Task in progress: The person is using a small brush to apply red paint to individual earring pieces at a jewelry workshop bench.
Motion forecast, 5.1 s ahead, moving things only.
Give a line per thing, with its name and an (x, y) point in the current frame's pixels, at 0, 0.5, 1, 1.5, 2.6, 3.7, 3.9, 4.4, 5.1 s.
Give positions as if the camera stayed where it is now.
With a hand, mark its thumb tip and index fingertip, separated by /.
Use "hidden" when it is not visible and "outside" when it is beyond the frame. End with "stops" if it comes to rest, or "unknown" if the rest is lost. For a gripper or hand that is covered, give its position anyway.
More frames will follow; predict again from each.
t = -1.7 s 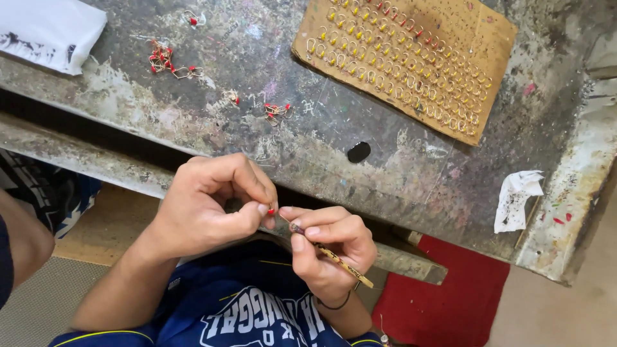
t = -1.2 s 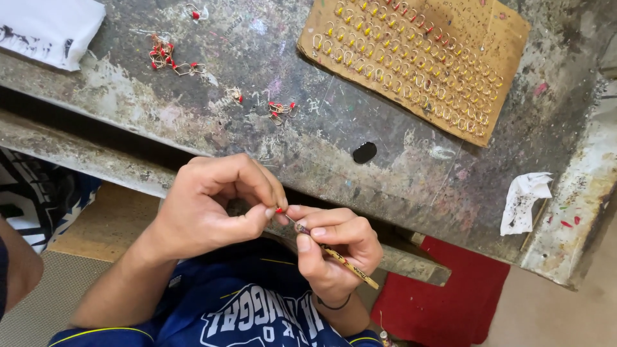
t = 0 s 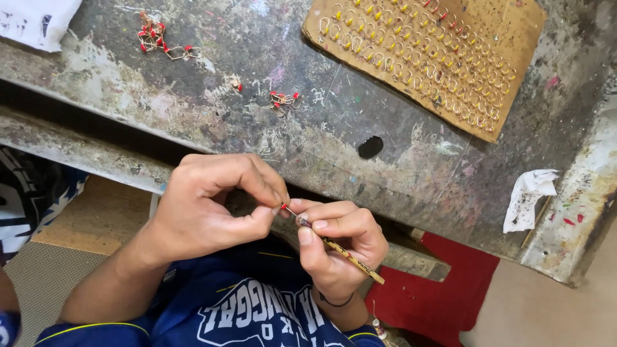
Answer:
thin paintbrush with yellow patterned handle: (336, 248) (337, 247) (338, 247) (336, 246) (336, 248) (335, 249) (379, 250) (433, 197) (420, 261)
right hand: (304, 228)/(320, 232) (304, 227)/(321, 231) (308, 228)/(325, 233) (305, 227)/(320, 231) (304, 228)/(320, 232) (304, 230)/(320, 232) (346, 223)/(357, 224) (407, 170)/(413, 167) (390, 232)/(402, 231)

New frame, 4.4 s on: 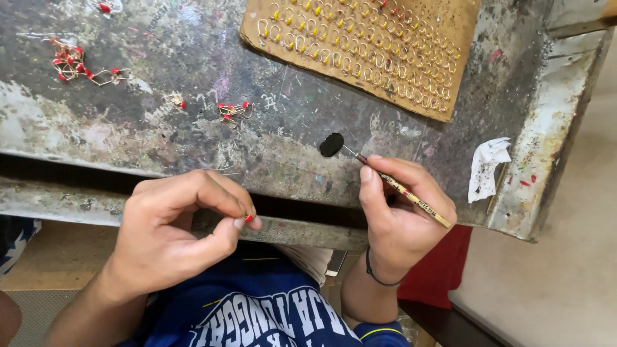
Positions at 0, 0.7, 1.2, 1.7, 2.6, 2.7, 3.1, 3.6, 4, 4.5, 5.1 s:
thin paintbrush with yellow patterned handle: (398, 188) (392, 254) (310, 254) stops
right hand: (371, 164)/(376, 161) (360, 231)/(373, 227) (276, 241)/(296, 242) stops

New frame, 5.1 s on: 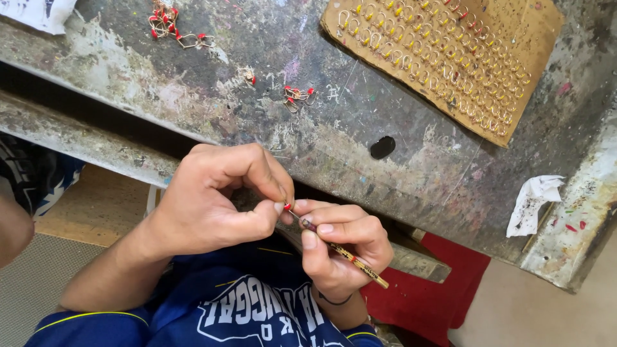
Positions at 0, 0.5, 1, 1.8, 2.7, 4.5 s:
thin paintbrush with yellow patterned handle: (341, 251) (343, 250) (349, 249) (346, 249) (349, 251) (489, 275)
small gold earring with red tip: (287, 207) (288, 207) (292, 205) (292, 204) (290, 203) (513, 48)
left hand: (274, 204)/(272, 207) (274, 204)/(272, 207) (281, 206)/(272, 210) (280, 204)/(271, 208) (280, 201)/(271, 207) (394, 7)/(392, 8)
right hand: (308, 231)/(326, 233) (310, 229)/(327, 232) (318, 228)/(336, 232) (314, 228)/(331, 232) (320, 232)/(337, 234) (473, 246)/(479, 248)

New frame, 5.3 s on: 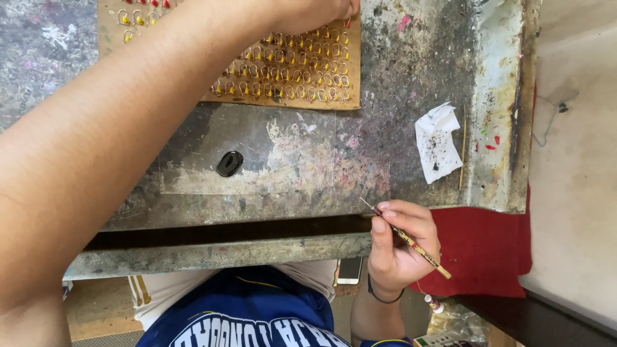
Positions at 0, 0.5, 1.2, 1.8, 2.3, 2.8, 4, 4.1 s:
thin paintbrush with yellow patterned handle: (406, 238) (410, 238) (406, 234) (353, 244) (342, 232) (341, 235) (346, 229) (343, 225)
small gold earring with red tip: hidden hidden hidden hidden hidden hidden (62, 220) (76, 237)
left hand: (231, 54)/(227, 52) (291, 71)/(279, 64) (58, 148)/(46, 139) (24, 172)/(25, 183) (10, 178)/(15, 191) (24, 178)/(21, 178) (39, 230)/(34, 244) (64, 245)/(52, 259)
right hand: (380, 217)/(389, 215) (384, 220)/(391, 219) (385, 216)/(394, 214) (324, 218)/(334, 217) (315, 210)/(326, 205) (315, 210)/(325, 210) (315, 204)/(325, 204) (314, 204)/(321, 203)

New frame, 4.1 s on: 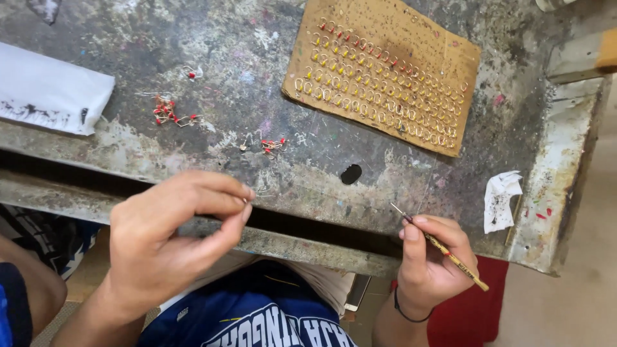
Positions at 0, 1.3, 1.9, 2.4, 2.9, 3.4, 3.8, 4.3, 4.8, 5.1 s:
thin paintbrush with yellow patterned handle: (440, 247) (409, 209) (379, 280) (349, 265) stops
small gold earring with red tip: (246, 200) (300, 232) stops
left hand: (250, 203)/(243, 213) (294, 232)/(295, 238) (292, 228)/(289, 234) stops
right hand: (415, 223)/(419, 224) (386, 189)/(388, 191) (358, 259)/(359, 256) (319, 245)/(335, 251) stops

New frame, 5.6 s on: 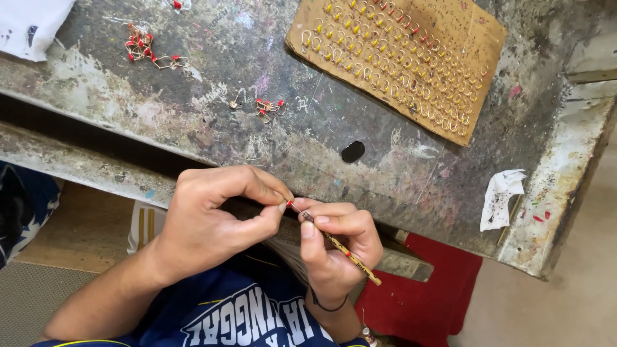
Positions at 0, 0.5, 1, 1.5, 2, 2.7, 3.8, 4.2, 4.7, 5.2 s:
thin paintbrush with yellow patterned handle: (336, 245) (336, 244) (335, 243) (359, 253) (409, 193) (390, 265) (328, 247) stops
small gold earring with red tip: (290, 203) (288, 204) (287, 204) (285, 205) (282, 205) (276, 208) stops
left hand: (280, 204)/(274, 209) (279, 205)/(274, 208) (278, 205)/(274, 208) (277, 202)/(276, 208) (272, 205)/(273, 211) (270, 208)/(267, 211) (266, 208)/(259, 211) stops
right hand: (308, 221)/(322, 227) (308, 221)/(321, 227) (307, 221)/(320, 226) (335, 228)/(346, 231) (384, 167)/(384, 167) (358, 236)/(366, 233) (296, 226)/(313, 233) stops

